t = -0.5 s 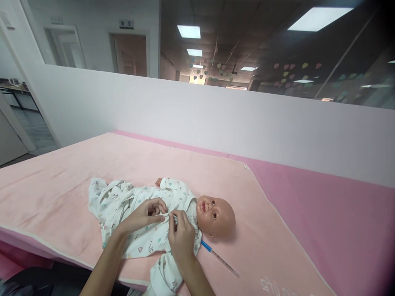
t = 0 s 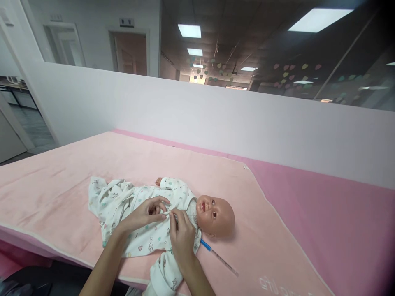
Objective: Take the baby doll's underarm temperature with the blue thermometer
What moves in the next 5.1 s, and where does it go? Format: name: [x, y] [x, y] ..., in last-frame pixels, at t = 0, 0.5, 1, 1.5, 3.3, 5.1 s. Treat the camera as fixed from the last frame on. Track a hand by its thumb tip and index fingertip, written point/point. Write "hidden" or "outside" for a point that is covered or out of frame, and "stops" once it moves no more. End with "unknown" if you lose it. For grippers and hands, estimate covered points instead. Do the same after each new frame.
blue-tipped thermometer: [218, 257] [218, 257] [218, 257] [218, 257] [215, 254] [216, 201]
left hand: [167, 215]/[170, 203] [166, 216]/[167, 206] [165, 219]/[166, 214] [150, 222]/[151, 211] [150, 217]/[152, 214] unknown
right hand: [173, 214]/[169, 214] [173, 213]/[169, 215] [173, 216]/[167, 212] [157, 216]/[155, 216] [224, 263]/[222, 250] [225, 188]/[242, 212]

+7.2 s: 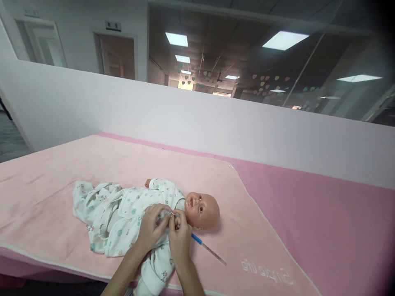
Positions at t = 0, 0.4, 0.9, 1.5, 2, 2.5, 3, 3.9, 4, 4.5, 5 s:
blue-tipped thermometer: [208, 249] [208, 249] [208, 249] [208, 249] [208, 249] [208, 249] [208, 249] [208, 249] [208, 249] [208, 249] [208, 233]
left hand: [169, 213]/[171, 212] [169, 212]/[173, 207] [167, 210]/[171, 209] [155, 216]/[156, 213] [156, 211]/[159, 210] [156, 212]/[159, 211] [138, 218]/[141, 213] [136, 216]/[141, 213] [136, 216]/[139, 215] [155, 196]/[160, 195] [174, 191]/[175, 185]
right hand: [173, 215]/[170, 214] [172, 214]/[171, 211] [172, 215]/[170, 215] [176, 216]/[174, 217] [162, 213]/[157, 211] [161, 215]/[157, 213] [163, 215]/[159, 214] stops

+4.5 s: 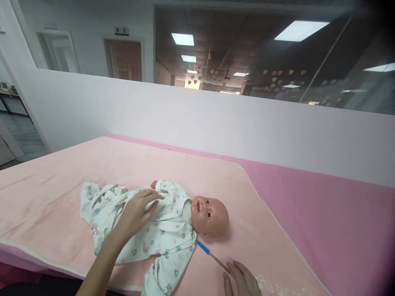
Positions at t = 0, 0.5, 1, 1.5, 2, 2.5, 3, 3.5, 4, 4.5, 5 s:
blue-tipped thermometer: [215, 258] [215, 243] hidden hidden hidden hidden hidden hidden hidden hidden hidden
left hand: [159, 200]/[164, 199] [179, 195]/[181, 189] [170, 181]/[173, 182] [166, 187]/[172, 184] [170, 192]/[170, 191] [167, 197]/[171, 191] stops

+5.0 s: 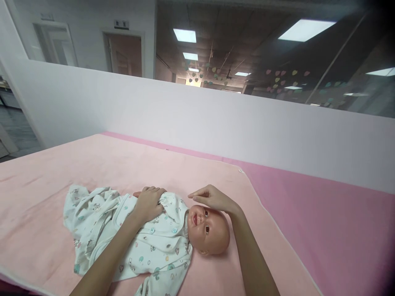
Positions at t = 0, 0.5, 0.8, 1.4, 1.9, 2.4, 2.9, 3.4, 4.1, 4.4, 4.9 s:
blue-tipped thermometer: hidden hidden hidden hidden hidden hidden [191, 213] [202, 256] [212, 268] [211, 270] [210, 271]
white printed baby onesie: [135, 231] [136, 231] [135, 231] [136, 230] [135, 231] [136, 233] [129, 236] [126, 242] [125, 245] [125, 243] [124, 240]
left hand: [162, 203]/[167, 195] [162, 203]/[167, 195] [161, 203]/[167, 195] [164, 199]/[164, 200] [171, 200]/[169, 198] [170, 204]/[174, 200] [172, 222]/[175, 222] [175, 254]/[178, 225] [167, 250]/[178, 236] [169, 233]/[177, 225] [170, 225]/[173, 218]
right hand: [193, 199]/[190, 205] [193, 202]/[190, 207] [193, 194]/[190, 198] [192, 206]/[192, 214] [176, 220]/[178, 228] [176, 209]/[174, 216] [210, 204]/[213, 220] [233, 266]/[225, 278] [237, 287]/[230, 292] [238, 286]/[229, 291] [234, 285]/[227, 279]

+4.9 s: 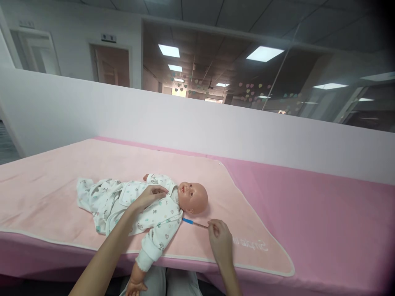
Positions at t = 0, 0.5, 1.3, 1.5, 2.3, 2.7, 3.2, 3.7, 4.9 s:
white printed baby onesie: [133, 207] [131, 206] [127, 205] [125, 205] [123, 204] [126, 206] [125, 205] [124, 205] [136, 208]
left hand: [167, 195]/[168, 193] [166, 194]/[168, 193] [167, 199]/[172, 198] [168, 200]/[172, 199] [169, 198]/[171, 199] [169, 198]/[171, 200] [167, 200]/[170, 203] [167, 199]/[169, 203] [163, 196]/[167, 194]
right hand: [212, 224]/[208, 225] [168, 199]/[166, 194] [170, 199]/[170, 201] [171, 199]/[170, 201] [170, 199]/[169, 201] [170, 199]/[169, 200] [170, 199]/[168, 201] [171, 199]/[168, 202] [170, 206]/[166, 195]

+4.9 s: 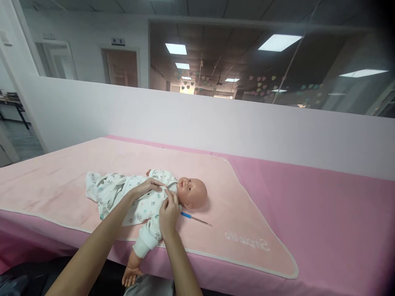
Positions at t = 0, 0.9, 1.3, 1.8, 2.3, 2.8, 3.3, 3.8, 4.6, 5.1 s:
left hand: [162, 189]/[167, 187] [165, 186]/[169, 183] [165, 186]/[170, 181] [165, 186]/[168, 184] [165, 186]/[167, 187] [165, 186]/[167, 187] [148, 194]/[153, 188] [153, 194]/[156, 190] stops
right hand: [168, 199]/[165, 187] [170, 198]/[166, 188] [169, 202]/[162, 194] [169, 201]/[163, 193] [169, 200]/[164, 191] [169, 199]/[165, 192] [155, 191]/[151, 184] [159, 187]/[154, 189] stops

